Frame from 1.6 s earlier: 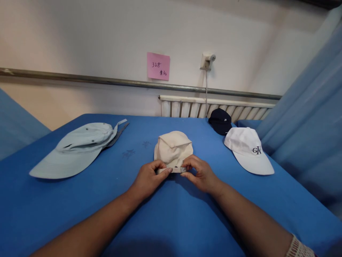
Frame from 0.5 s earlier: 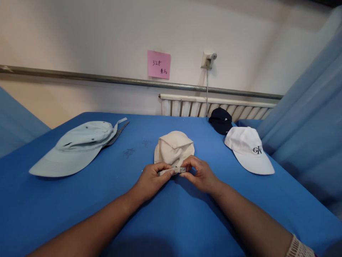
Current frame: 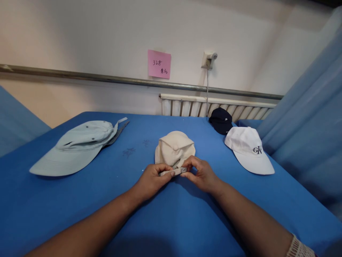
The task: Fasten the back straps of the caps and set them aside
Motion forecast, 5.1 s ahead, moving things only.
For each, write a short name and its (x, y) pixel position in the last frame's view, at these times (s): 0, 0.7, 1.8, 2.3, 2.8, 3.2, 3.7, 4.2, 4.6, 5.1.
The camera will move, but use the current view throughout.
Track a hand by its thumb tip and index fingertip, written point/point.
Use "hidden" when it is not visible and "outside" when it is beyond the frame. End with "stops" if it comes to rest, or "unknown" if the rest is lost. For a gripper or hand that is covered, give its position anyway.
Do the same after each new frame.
left hand: (176, 172)/(175, 178) (175, 172)/(175, 177) (174, 172)/(175, 173) (178, 173)/(175, 179) (176, 176)/(177, 169) (177, 172)/(179, 168) (175, 171)/(175, 168) (174, 171)/(174, 169) (178, 172)/(178, 171) (172, 170)/(173, 165)
right hand: (182, 174)/(183, 170) (183, 176)/(182, 171) (181, 173)/(182, 168) (180, 175)/(181, 171) (180, 172)/(181, 168) (181, 172)/(180, 169) (188, 161)/(190, 159) (181, 169)/(179, 171) (179, 169)/(182, 167) (183, 163)/(185, 167)

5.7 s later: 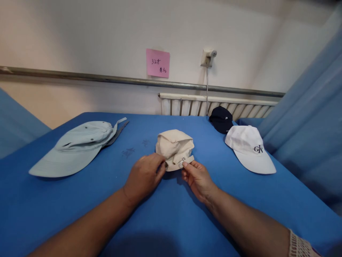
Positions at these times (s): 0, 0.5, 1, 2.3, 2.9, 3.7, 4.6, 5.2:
beige baseball cap: (175, 149) (174, 149) (172, 151) (171, 149) (171, 149) (171, 149) (169, 148) (167, 149)
left hand: (164, 164)/(165, 164) (164, 166)/(167, 157) (159, 162)/(159, 159) (173, 170)/(173, 170) (173, 171)/(173, 172) (173, 171)/(172, 170) (166, 162)/(165, 165) (163, 158)/(162, 162)
right hand: (183, 163)/(185, 167) (181, 163)/(181, 164) (179, 166)/(179, 166) (176, 170)/(178, 171) (174, 173)/(179, 172) (173, 172)/(177, 171) (180, 168)/(183, 162) (174, 163)/(172, 166)

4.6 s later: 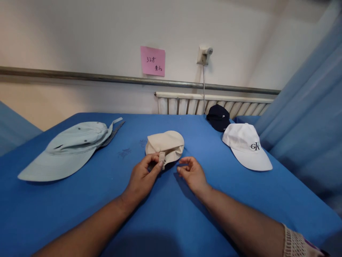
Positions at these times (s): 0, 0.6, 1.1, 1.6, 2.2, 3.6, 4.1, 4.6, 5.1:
beige baseball cap: (166, 148) (164, 149) (163, 149) (163, 150) (163, 152) (162, 158) (162, 158) (159, 154) (160, 155)
left hand: (163, 162)/(161, 166) (160, 159)/(159, 162) (166, 173)/(171, 161) (168, 168)/(169, 172) (169, 172)/(171, 172) (171, 186)/(171, 188) (167, 186)/(163, 189) (166, 175)/(163, 176) (164, 182)/(164, 180)
right hand: (177, 167)/(180, 162) (172, 163)/(169, 166) (174, 163)/(172, 165) (170, 170)/(170, 168) (173, 169)/(176, 171) (173, 189)/(173, 188) (173, 189)/(173, 187) (173, 177)/(171, 180) (173, 177)/(171, 179)

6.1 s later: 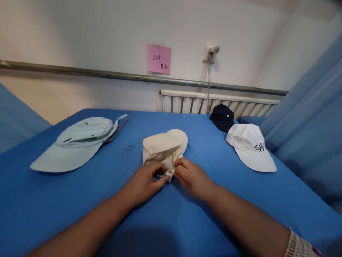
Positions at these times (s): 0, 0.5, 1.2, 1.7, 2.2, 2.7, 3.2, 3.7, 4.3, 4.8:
left hand: (169, 177)/(169, 176) (168, 178)/(170, 176) (169, 175)/(167, 177) (172, 180)/(172, 174) (168, 170)/(172, 167) (170, 171)/(173, 174) (171, 170)/(171, 169) (170, 167)/(168, 165) (171, 169)/(170, 165) (170, 171)/(173, 166)
right hand: (176, 174)/(174, 176) (174, 175)/(173, 177) (175, 175)/(172, 177) (174, 174)/(173, 176) (173, 178)/(172, 174) (172, 173)/(173, 175) (174, 171)/(173, 169) (172, 172)/(170, 173) (174, 171)/(173, 173) (171, 170)/(176, 172)

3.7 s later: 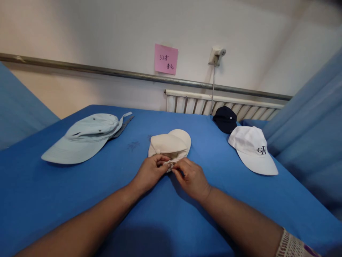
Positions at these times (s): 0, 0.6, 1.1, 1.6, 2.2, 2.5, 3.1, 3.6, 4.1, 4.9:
beige baseball cap: (169, 148) (170, 148) (170, 148) (170, 148) (170, 148) (170, 148) (169, 149) (173, 154) (174, 155) (174, 157)
left hand: (174, 164)/(171, 162) (174, 166)/(173, 162) (173, 168)/(175, 164) (169, 168)/(175, 164) (172, 169)/(173, 166) (167, 167)/(169, 162) (169, 173)/(171, 171) (172, 183)/(174, 176) (169, 173)/(168, 175) (163, 158)/(159, 162)
right hand: (175, 169)/(173, 170) (177, 169)/(176, 171) (174, 168)/(178, 169) (183, 170)/(184, 171) (179, 166)/(178, 164) (182, 169)/(179, 168) (181, 171)/(180, 168) (193, 167)/(186, 164) (181, 188)/(180, 182) (182, 172)/(182, 172)

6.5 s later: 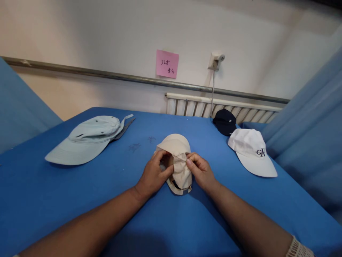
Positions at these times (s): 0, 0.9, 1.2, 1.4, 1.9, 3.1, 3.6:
left hand: (173, 165)/(173, 157) (170, 167)/(170, 158) (168, 165)/(172, 164) (167, 165)/(171, 166) (160, 168)/(159, 168) (172, 166)/(169, 164) (163, 160)/(161, 163)
right hand: (187, 161)/(188, 167) (191, 157)/(191, 162) (190, 156)/(190, 163) (191, 155)/(190, 161) (198, 151)/(198, 156) (181, 165)/(185, 159) (190, 162)/(192, 160)

